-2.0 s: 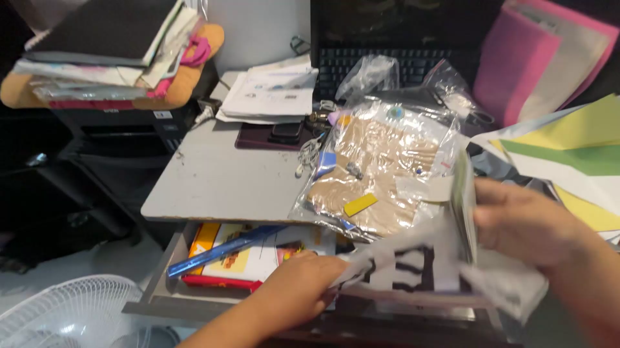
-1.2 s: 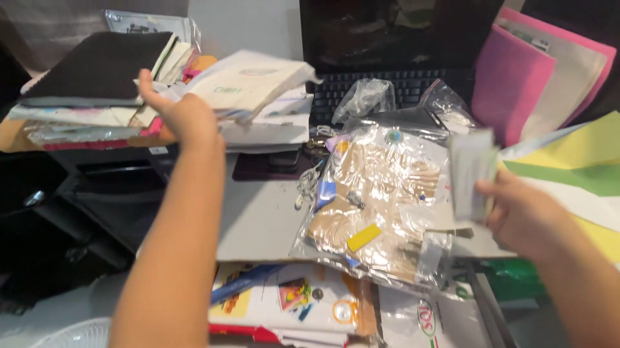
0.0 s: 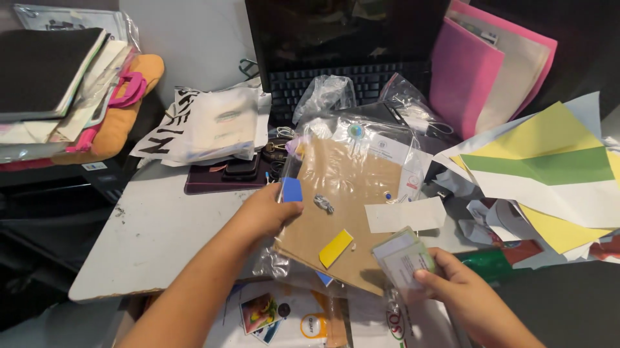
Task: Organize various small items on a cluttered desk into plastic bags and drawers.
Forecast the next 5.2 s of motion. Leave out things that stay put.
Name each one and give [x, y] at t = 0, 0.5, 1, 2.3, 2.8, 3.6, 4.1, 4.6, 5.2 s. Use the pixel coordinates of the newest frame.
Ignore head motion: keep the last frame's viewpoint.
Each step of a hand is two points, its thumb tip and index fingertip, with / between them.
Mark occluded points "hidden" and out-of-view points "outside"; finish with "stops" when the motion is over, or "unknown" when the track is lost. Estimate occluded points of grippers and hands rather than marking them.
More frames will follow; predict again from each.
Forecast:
cards in plastic sleeves: [405, 261] [430, 254] [378, 327] outside stops
clear plastic sleeve with brown envelope: [347, 208] [226, 169] [145, 217] [221, 229] [85, 256] [98, 258] [99, 255] [101, 251] [108, 266]
printed white certificate: [399, 159] [399, 159] [399, 159] [368, 121] [185, 11] [188, 122] [189, 131] stops
coiled white earphones: [270, 198] [270, 198] [270, 198] [270, 198] [270, 198] [270, 198] [273, 189] [335, 313] [322, 333]
colorful beaded hair clip: hidden hidden [274, 257] [274, 257] [274, 257] [274, 257] [274, 257] [274, 257] [262, 301]
small yellow strip: [335, 248] [287, 244] hidden hidden hidden hidden hidden hidden hidden
left hand: [301, 207]/[296, 199] [177, 210]/[176, 182] [122, 270]/[122, 245] [175, 255]/[168, 234] [78, 317]/[66, 297] [76, 333]/[51, 311] [71, 320]/[55, 302] [67, 318]/[58, 296] [74, 329]/[63, 304]
right hand: [420, 274]/[411, 258] [444, 255]/[431, 241] [411, 315]/[392, 284] [422, 172]/[414, 155] [247, 89]/[217, 71] [233, 147]/[234, 128] [270, 200]/[261, 190] [346, 315]/[320, 300] [279, 309]/[270, 302]

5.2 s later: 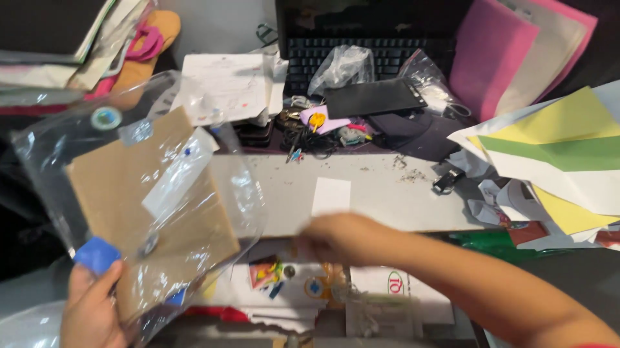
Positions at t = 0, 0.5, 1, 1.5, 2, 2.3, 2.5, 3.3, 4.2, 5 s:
clear plastic sleeve with brown envelope: [150, 208] [143, 202] [150, 210] [156, 212] [172, 199] [189, 91] [197, 75] [191, 99] stops
coiled white earphones: [349, 282] [337, 296] [351, 249] [315, 189] stops
colorful beaded hair clip: [295, 248] hidden hidden hidden hidden [351, 156] [379, 163] stops
flat black pouch: [374, 98] [374, 98] [374, 98] [374, 98] [374, 98] [374, 98] [374, 98] [378, 110] [241, 277] [286, 272]
navy baseball cap: [412, 130] [412, 130] [412, 130] [412, 130] [412, 130] [412, 130] [412, 130] [412, 130] [412, 130] [391, 82]
left hand: [120, 262]/[108, 240] [113, 264]/[96, 242] [116, 267]/[102, 242] [116, 270]/[103, 250] [123, 253]/[116, 229] [135, 114]/[139, 106] [146, 79]/[137, 69] [253, 193]/[251, 180] [227, 279]/[229, 264] [291, 220]/[292, 208]
right hand: [313, 256]/[304, 250] [346, 317]/[328, 293] [351, 264]/[350, 260] [359, 328]/[355, 327] [349, 276]/[341, 270] [362, 183]/[353, 151] [368, 173]/[366, 143] [398, 90]/[393, 90] [263, 308]/[244, 275] [424, 68]/[425, 67]

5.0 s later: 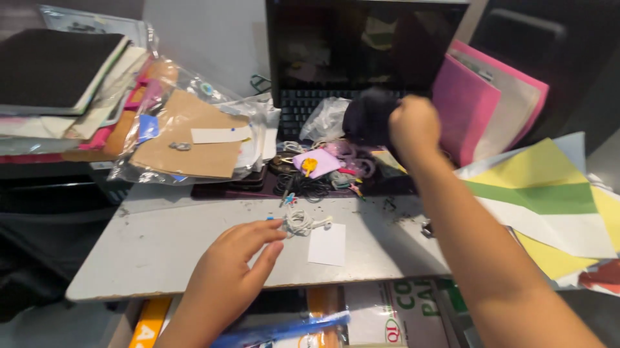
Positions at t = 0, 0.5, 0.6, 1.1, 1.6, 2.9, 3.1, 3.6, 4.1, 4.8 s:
navy baseball cap: [373, 118] [263, 109] [241, 105] [181, 79] [196, 121] stops
clear zip bag with red seal: [409, 122] [409, 122] [409, 122] [409, 122] [411, 126] [183, 282] [180, 304] [175, 326] [238, 253] [266, 173]
left hand: [278, 248]/[278, 236] [278, 237]/[242, 191] [286, 213]/[218, 156] [183, 113]/[144, 109] [211, 163]/[191, 142] [175, 259]/[192, 232] [227, 265]/[228, 244] [219, 284]/[223, 270] [244, 276]/[254, 227] [232, 198]/[229, 157]
right hand: [401, 106]/[403, 105] [299, 78]/[301, 78] [268, 77]/[268, 79] [346, 120]/[349, 111] [415, 105]/[426, 105] [258, 183]/[250, 175] [245, 223]/[228, 214] [250, 233]/[228, 226] [285, 204]/[274, 185] [318, 171]/[345, 148]

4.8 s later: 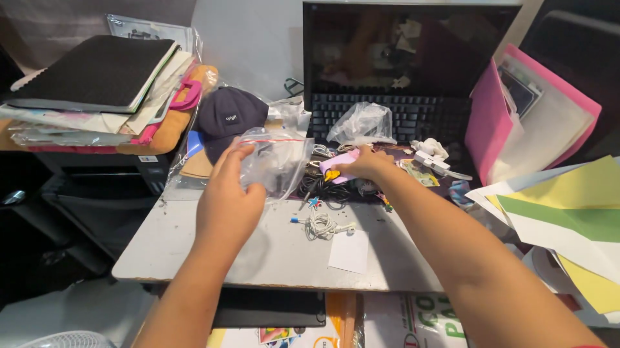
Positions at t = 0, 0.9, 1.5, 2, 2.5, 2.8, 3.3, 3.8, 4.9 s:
clear zip bag with red seal: [276, 162] [288, 158] [281, 159] [314, 151] [332, 93] [301, 91] [305, 132] [327, 157] [298, 163]
lilac pouch with yellow flower and hair ties: [340, 167] [434, 101] [362, 156] [339, 150] [315, 125] [289, 122] [289, 168] [314, 187] [297, 200]
white charger with cable: [431, 157] [431, 157] [431, 157] [431, 157] [431, 157] [435, 157] [422, 161] [411, 95] [297, 187]
crumpled translucent plastic bag: [362, 124] [362, 124] [362, 124] [362, 124] [362, 124] [362, 124] [362, 124] [362, 124] [356, 141]
bundle of dark coiled cables: [320, 186] [320, 186] [320, 186] [320, 186] [320, 186] [320, 186] [320, 186] hidden [348, 184]
red-pink hair tie: hidden [449, 143] [404, 253] stops
left hand: [250, 187]/[249, 151] [328, 151]/[321, 133] [345, 167]/[337, 117] [335, 181]/[332, 128] [335, 74]/[340, 46] [295, 66]/[259, 6] [290, 131]/[264, 81] [317, 161]/[294, 117] [281, 157]/[256, 120]
right hand: [332, 170]/[360, 150] [429, 96]/[443, 73] [358, 157]/[337, 136] [332, 127]/[324, 132] [381, 43]/[377, 41] [419, 148]/[426, 144] [412, 176]/[421, 157] [411, 105]/[409, 82] [328, 177]/[349, 152]

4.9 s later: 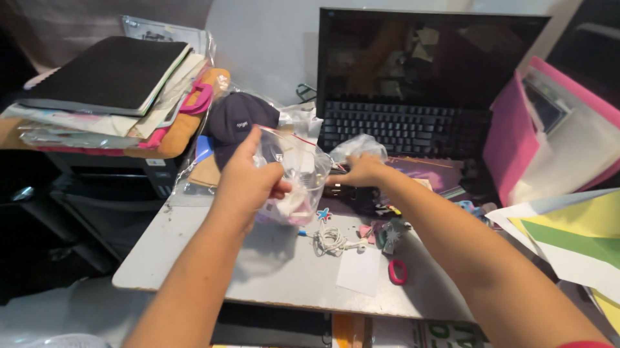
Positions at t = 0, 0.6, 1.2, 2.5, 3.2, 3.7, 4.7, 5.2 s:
coiled white earphones: [331, 242] [331, 242] [331, 242] [331, 242] [331, 242] [331, 242] [378, 66] [244, 89]
clear zip bag with red seal: [293, 176] [310, 172] [315, 173] [261, 174] [279, 183] [287, 187] [299, 167] [291, 179]
lilac pouch with yellow flower and hair ties: [294, 211] [305, 205] hidden hidden hidden hidden hidden hidden
crumpled translucent plastic bag: [357, 151] [371, 82] [323, 82] [276, 133] [321, 70] [377, 142] stops
bundle of dark coiled cables: [349, 193] [354, 124] [320, 98] [258, 184] [286, 187] [290, 189] [288, 180] [287, 176]
small white paper slip: [359, 270] [359, 270] [359, 270] [359, 270] [359, 270] [359, 270] [388, 67] [219, 94]
left hand: [278, 168]/[257, 129] [302, 160]/[285, 122] [322, 118]/[324, 106] [248, 129]/[242, 92] [261, 163]/[254, 128] [264, 170]/[254, 132] [288, 139]/[284, 108] [274, 120]/[278, 119]
right hand: [328, 186]/[351, 161] [357, 121]/[354, 100] [338, 127]/[350, 126] [363, 120]/[358, 118] [366, 51]/[355, 49] [384, 176]/[389, 165] [396, 78]/[397, 89] [269, 112]/[266, 113]

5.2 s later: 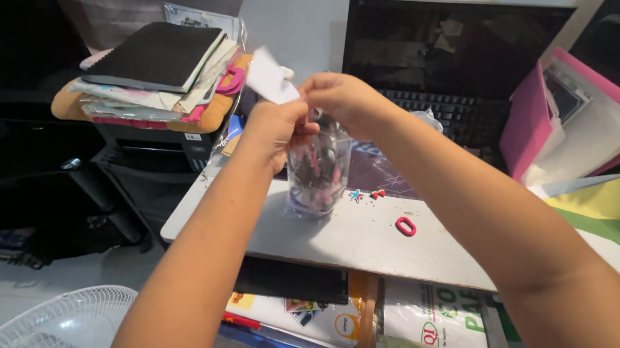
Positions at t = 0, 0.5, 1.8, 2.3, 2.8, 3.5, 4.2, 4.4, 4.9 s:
coiled white earphones: [287, 74] [316, 92] [308, 69] [265, 106] [282, 133] [298, 150] [304, 139] [319, 173] [347, 226]
clear zip bag with red seal: [318, 166] [322, 170] [241, 157] [277, 147] [293, 151] [308, 160] [312, 165] [328, 198] [358, 249]
bundle of dark coiled cables: [315, 162] [319, 175] hidden hidden hidden hidden hidden hidden hidden
small white paper slip: [269, 77] hidden hidden hidden [290, 150] [312, 163] hidden hidden hidden
red-pink hair tie: [406, 226] [406, 226] [406, 226] [406, 226] hidden hidden [324, 175] [345, 202] [369, 254]
left hand: [305, 108]/[308, 108] [316, 129]/[316, 99] [211, 111]/[221, 79] [247, 114]/[259, 90] [263, 124]/[268, 97] [283, 143]/[283, 115] [285, 125]/[303, 93] [287, 152]/[316, 133] [321, 207]/[322, 203]
right hand: [302, 100]/[297, 102] [350, 143]/[355, 142] [303, 78]/[304, 66] [284, 103]/[286, 83] [345, 198]/[338, 185] [381, 160]/[393, 166] [360, 163]/[350, 139] [393, 182]/[390, 168] [407, 219]/[404, 214]

